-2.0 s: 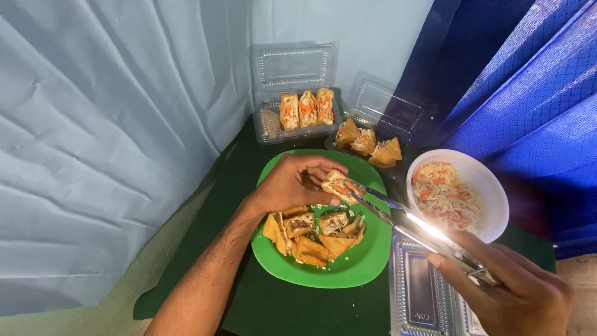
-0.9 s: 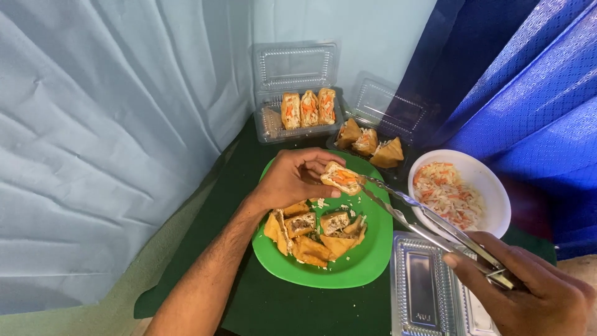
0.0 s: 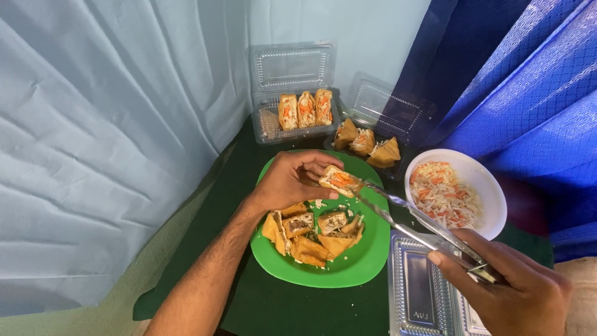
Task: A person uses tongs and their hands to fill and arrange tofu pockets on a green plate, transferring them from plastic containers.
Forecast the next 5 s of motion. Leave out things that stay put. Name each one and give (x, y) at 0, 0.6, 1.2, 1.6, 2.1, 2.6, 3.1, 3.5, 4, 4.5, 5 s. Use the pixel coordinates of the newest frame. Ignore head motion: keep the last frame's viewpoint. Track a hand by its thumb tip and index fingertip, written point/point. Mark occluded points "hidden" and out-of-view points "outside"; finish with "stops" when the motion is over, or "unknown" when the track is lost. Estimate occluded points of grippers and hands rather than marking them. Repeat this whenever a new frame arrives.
right hand: (435, 257)/(459, 232) (452, 256)/(472, 230) (452, 253)/(468, 233) (446, 260)/(464, 235) (450, 254)/(465, 236) (448, 255)/(471, 227) (448, 260)/(464, 231) stops

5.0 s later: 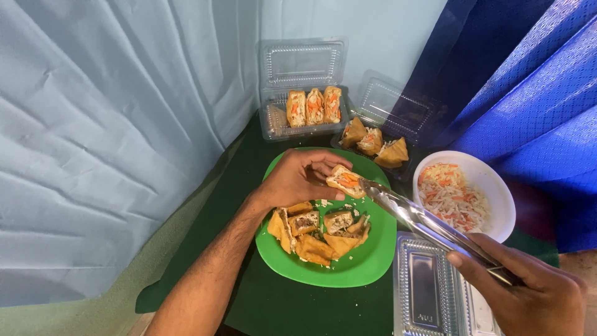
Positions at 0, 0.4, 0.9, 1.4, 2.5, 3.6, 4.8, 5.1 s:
metal tongs: (437, 231) (436, 232) (436, 230) (430, 231) (462, 219) (504, 217) (437, 229) (433, 233)
stuffed fried tofu pocket: (347, 181) (346, 180) (347, 183) (345, 178) (346, 170) (338, 164) (349, 185) (349, 185)
left hand: (344, 198)/(350, 169) (344, 196)/(348, 166) (344, 200)/(349, 169) (344, 196)/(349, 165) (340, 189)/(342, 149) (337, 184)/(337, 154) (348, 205)/(354, 173) (348, 204)/(355, 172)
right hand: (456, 258)/(477, 234) (455, 261)/(477, 235) (457, 258)/(473, 237) (449, 262)/(470, 234) (481, 239)/(503, 221) (520, 235)/(531, 232) (455, 259)/(478, 235) (448, 260)/(472, 238)

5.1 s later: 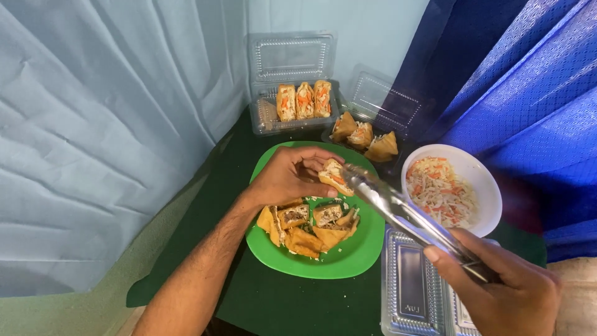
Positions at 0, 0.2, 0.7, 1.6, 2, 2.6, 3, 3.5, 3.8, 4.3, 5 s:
metal tongs: (418, 224) (413, 226) (409, 229) (472, 206) (474, 214) (468, 212) (457, 209) (417, 224) (421, 228) (418, 228) (499, 201)
stuffed fried tofu pocket: (337, 177) (336, 178) (337, 181) (337, 172) (322, 152) (327, 158) (335, 172) (335, 177) (337, 178) (338, 181) (331, 160)
left hand: (336, 197)/(342, 165) (336, 197)/(343, 165) (337, 198)/(344, 167) (332, 190)/(336, 158) (319, 167)/(318, 137) (321, 175)/(321, 144) (327, 189)/(331, 156) (332, 195)/(339, 162) (333, 196)/(338, 163) (334, 198)/(341, 164) (327, 178)/(328, 148)
right hand: (432, 251)/(455, 228) (425, 251)/(450, 229) (424, 253)/(448, 232) (486, 227)/(491, 215) (486, 234)/(508, 223) (478, 228)/(488, 226) (483, 232)/(491, 222) (434, 253)/(457, 225) (438, 252)/(459, 228) (438, 254)/(460, 229) (509, 226)/(523, 220)

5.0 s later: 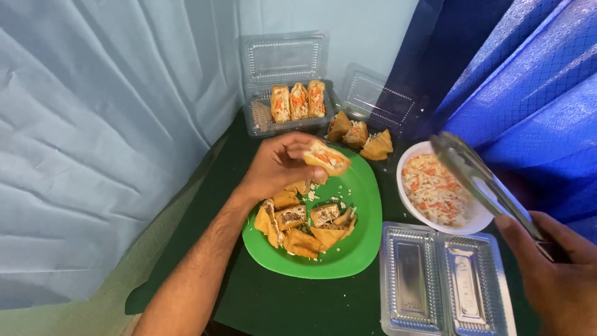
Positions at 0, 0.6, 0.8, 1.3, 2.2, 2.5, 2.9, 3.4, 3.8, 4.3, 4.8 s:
metal tongs: (493, 194) (481, 210) (482, 210) (485, 211) (443, 215) (423, 225) (415, 222) (427, 227) (418, 228) (419, 227) (427, 221)
stuffed fried tofu pocket: (326, 159) (322, 152) (322, 152) (325, 156) (334, 170) (334, 180) stops
left hand: (322, 177)/(322, 147) (316, 168)/(314, 139) (317, 168)/(315, 139) (320, 172)/(318, 142) (328, 185)/(334, 158) (329, 195)/(339, 164) stops
right hand: (503, 218)/(517, 213) (490, 223)/(508, 230) (495, 222)/(508, 227) (503, 221)/(517, 230) (472, 239)/(483, 224) (439, 248)/(458, 230) (435, 250)/(452, 224) (445, 249)/(465, 224) (439, 247)/(458, 230) (439, 249)/(458, 229) (447, 247)/(467, 224)

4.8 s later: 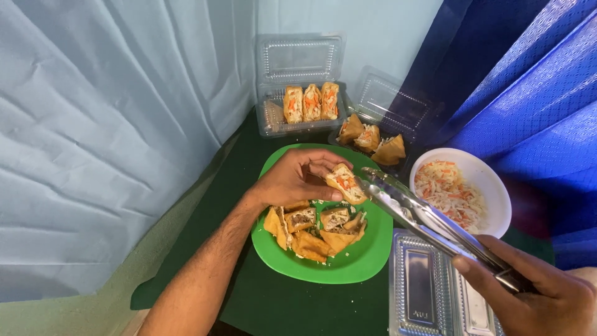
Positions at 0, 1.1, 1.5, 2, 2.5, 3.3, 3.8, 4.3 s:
metal tongs: (440, 230) (493, 207) (484, 211) (500, 209) (504, 215) (485, 212) (489, 202) (458, 219)
stuffed fried tofu pocket: (346, 184) (337, 159) (328, 149) (327, 148) (329, 152) (332, 155) (336, 162) (341, 170)
left hand: (340, 199)/(350, 168) (333, 178)/(332, 149) (326, 166)/(317, 138) (324, 166)/(316, 137) (326, 168)/(317, 139) (326, 172)/(319, 142) (330, 180)/(328, 147) (334, 186)/(335, 157)
right hand: (461, 258)/(482, 235) (507, 227)/(529, 220) (492, 230)/(510, 223) (512, 226)/(527, 225) (514, 230)/(537, 231) (494, 229)/(509, 227) (521, 228)/(533, 222) (491, 245)/(502, 230)

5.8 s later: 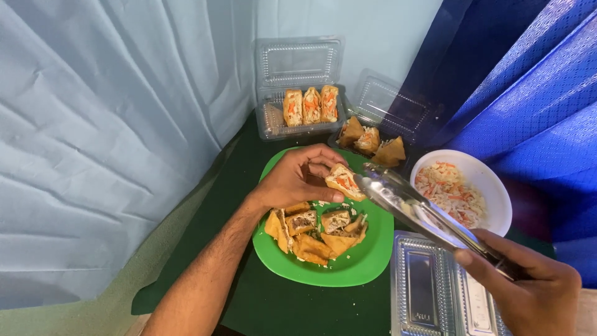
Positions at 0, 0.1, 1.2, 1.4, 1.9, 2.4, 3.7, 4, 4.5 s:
metal tongs: (438, 222) (443, 222) (438, 225) (431, 228) (431, 229) (434, 227) (441, 199) (447, 194) (496, 208)
stuffed fried tofu pocket: (346, 183) (347, 183) (349, 188) (349, 189) (347, 188) (348, 190) (326, 153) (328, 157) (329, 159)
left hand: (341, 201)/(345, 168) (341, 200)/(345, 167) (341, 205)/(349, 172) (341, 206)/(349, 172) (340, 206)/(348, 172) (341, 208)/(349, 173) (338, 184)/(337, 136) (339, 184)/(341, 142) (338, 186)/(339, 144)
right hand: (459, 255)/(484, 228) (468, 252)/(487, 230) (459, 252)/(483, 227) (453, 254)/(478, 226) (452, 255)/(477, 227) (453, 254)/(480, 227) (458, 231)/(484, 212) (459, 226)/(490, 210) (503, 224)/(519, 222)

